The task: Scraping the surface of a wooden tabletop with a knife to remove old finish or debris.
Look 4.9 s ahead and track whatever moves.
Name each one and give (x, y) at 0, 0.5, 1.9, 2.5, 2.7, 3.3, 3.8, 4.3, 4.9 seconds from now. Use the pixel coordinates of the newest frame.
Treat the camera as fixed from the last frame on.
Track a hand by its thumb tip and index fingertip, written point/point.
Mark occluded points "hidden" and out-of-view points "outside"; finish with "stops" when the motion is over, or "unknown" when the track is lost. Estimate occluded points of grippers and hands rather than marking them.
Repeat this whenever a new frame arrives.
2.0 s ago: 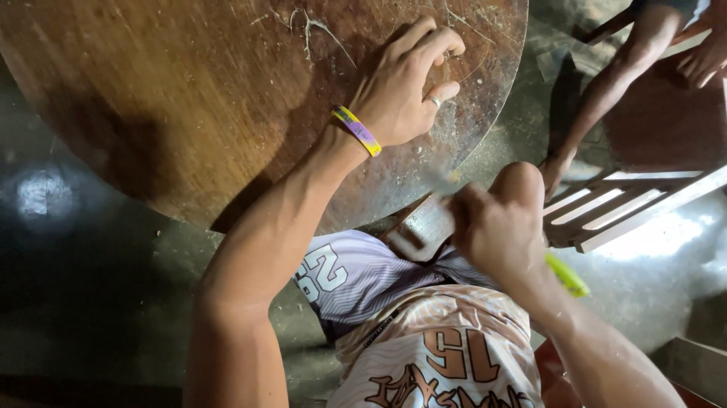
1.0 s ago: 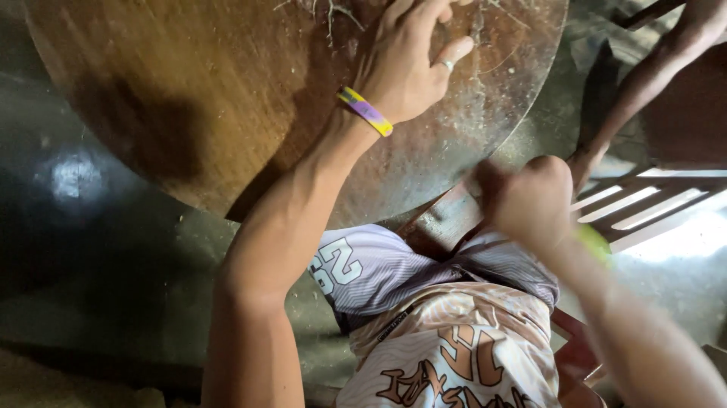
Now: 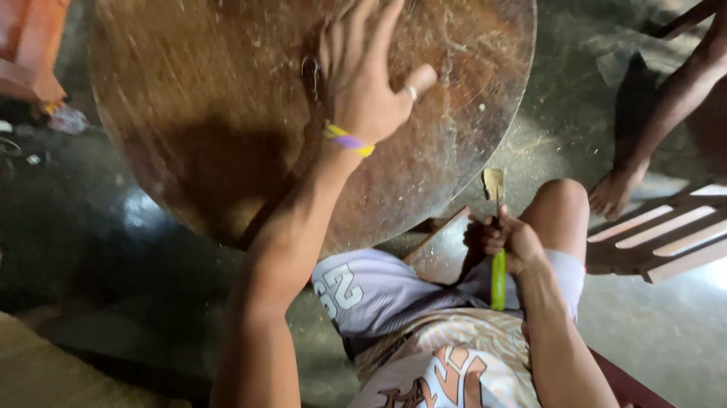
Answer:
knife with yellow-green handle: (499, 240) (490, 236) (527, 219) (545, 131) (541, 142) (544, 146) (559, 147) (536, 137) (538, 146)
left hand: (427, 68)/outside (420, 146)/(420, 150) outside (426, 147)/(441, 151) (417, 147)/(434, 151) (435, 142)/(438, 148) (413, 137)/(419, 134) (428, 117)/(429, 136) (424, 132)/(430, 142)
right hand: (501, 204)/(488, 221) (490, 199)/(478, 217) (538, 190)/(524, 202) (459, 152)/(467, 121) (463, 156)/(477, 130) (468, 155)/(470, 130) (490, 144)/(529, 152) (464, 136)/(470, 117) (460, 147)/(483, 133)

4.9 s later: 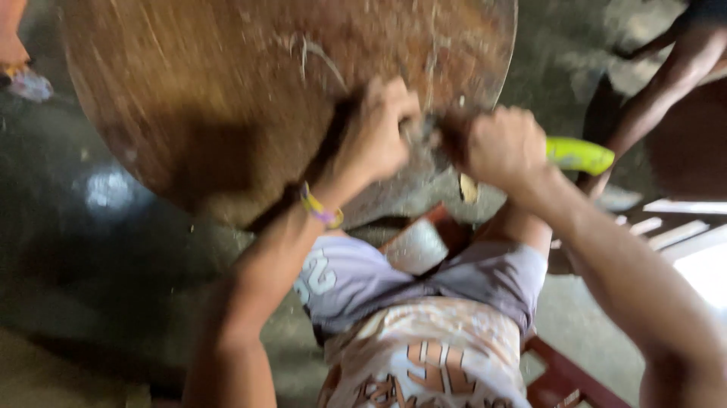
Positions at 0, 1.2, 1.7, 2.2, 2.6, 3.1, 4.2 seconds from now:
knife with yellow-green handle: (508, 143) outside outside outside outside (515, 10) (502, 14)
left hand: (403, 120)/(408, 130) outside outside outside (432, 1)/outside (432, 12)/(425, 14) (423, 5)/(425, 7)
right hand: (436, 139)/(459, 128) outside unknown

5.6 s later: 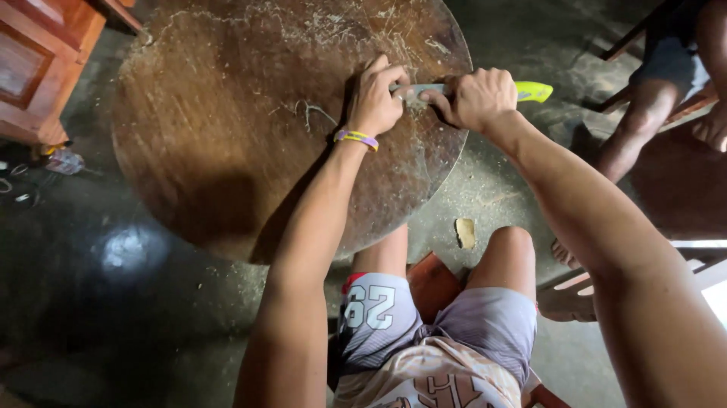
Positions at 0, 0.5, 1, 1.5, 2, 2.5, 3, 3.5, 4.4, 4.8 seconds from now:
knife with yellow-green handle: (473, 92) (462, 58) (438, 1) (453, 41) (469, 93) (479, 138) (485, 131) (473, 91) (469, 82) (475, 112)
left hand: (403, 88)/(401, 92) (384, 65)/(389, 67) (364, 19)/(371, 16) (384, 53)/(382, 51) (399, 101)/(396, 99) (406, 144)/(403, 143) (406, 135)/(408, 137) (402, 95)/(393, 96) (394, 86)/(391, 89) (405, 108)/(395, 111)
right hand: (420, 92)/(451, 95) (414, 67)/(454, 70) (398, 19)/(438, 16) (409, 46)/(434, 52) (423, 100)/(443, 99) (429, 148)/(452, 142) (435, 141)/(458, 138) (424, 95)/(450, 98) (421, 87)/(455, 91) (427, 114)/(444, 110)

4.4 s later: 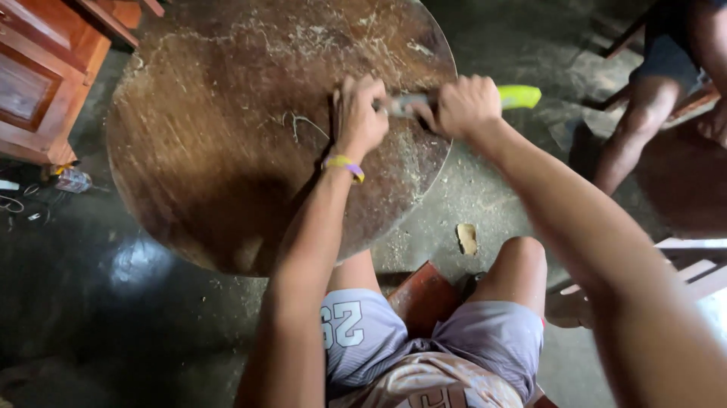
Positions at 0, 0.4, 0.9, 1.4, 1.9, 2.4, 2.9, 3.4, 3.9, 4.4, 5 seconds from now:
knife with yellow-green handle: (460, 101) (466, 132) (472, 145) (478, 184) (475, 169) (483, 181) (485, 207) (488, 219) (491, 220) (470, 257) (445, 278)
left hand: (384, 107)/(380, 110) (395, 129)/(385, 133) (402, 139)/(393, 143) (405, 176)/(397, 180) (401, 158)/(396, 161) (417, 165)/(408, 173) (418, 180)/(404, 180) (423, 175)/(406, 181) (426, 174)/(409, 181) (398, 201)/(344, 153) (420, 136)/(367, 101)
right hand: (411, 107)/(447, 109) (418, 135)/(436, 129) (420, 147)/(450, 150) (427, 183)/(456, 182) (427, 168)/(450, 164) (434, 180)/(461, 188) (434, 192)/(461, 200) (440, 193)/(466, 203) (453, 198)/(471, 199) (469, 240)/(475, 268) (442, 248)/(439, 270)

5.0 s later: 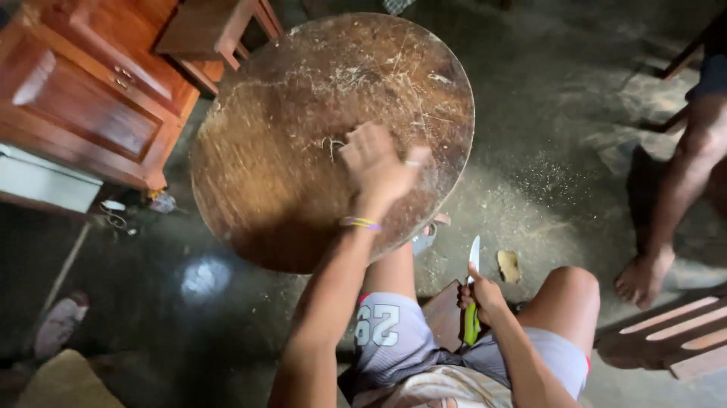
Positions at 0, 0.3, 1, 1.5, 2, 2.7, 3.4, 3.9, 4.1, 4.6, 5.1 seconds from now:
knife with yellow-green handle: (473, 291) (471, 287) (474, 282) (483, 279) (488, 283) (513, 252) (486, 100) (474, 107) (480, 122) (476, 129) (479, 147)
left hand: (436, 149)/(391, 122) (546, 181)/(508, 133) (489, 113)/(441, 91) (477, 160)/(489, 133) (479, 162)/(492, 128) (479, 170)/(484, 136) (408, 108)/(414, 98) (406, 114)/(404, 115) (409, 134)/(404, 137) (406, 134)/(401, 139) (412, 138)/(406, 142)
right hand: (470, 262)/(467, 283) (465, 257)/(464, 279) (462, 253)/(473, 280) (466, 256)/(478, 274) (475, 259)/(478, 282) (507, 225)/(507, 243) (439, 112)/(469, 107) (430, 115)/(471, 118) (438, 136)/(469, 130) (431, 144)/(462, 141) (432, 152)/(460, 152)

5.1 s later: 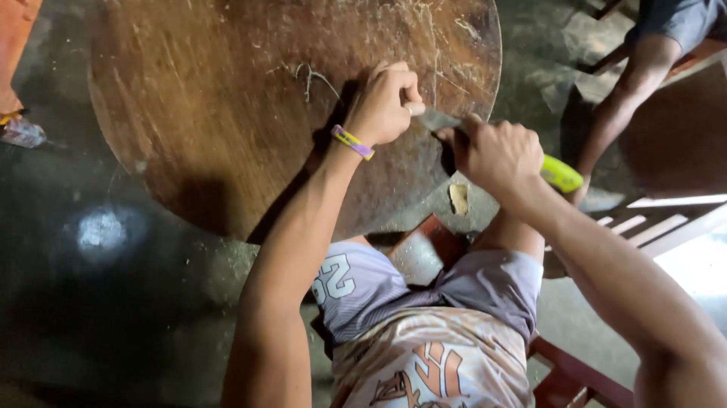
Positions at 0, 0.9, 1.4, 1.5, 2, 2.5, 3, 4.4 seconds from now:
knife with yellow-green handle: (495, 146) (494, 174) (557, 140) (539, 193) (480, 228) (487, 230) (482, 223) (500, 223)
left hand: (419, 107)/(412, 111) (426, 121)/(415, 119) (375, 53)/(322, 3) (356, 41)/(294, 5) (647, 225)/(701, 135) (434, 38)/outside (390, 80)/(361, 35) (432, 102)/(423, 73)
right hand: (442, 137)/(470, 143) (453, 159)/(476, 158) (547, 125)/(545, 145) (545, 164)/(534, 191) (489, 200)/(482, 212) (496, 198)/(486, 213) (486, 195)/(479, 211) (461, 205)/(467, 202)

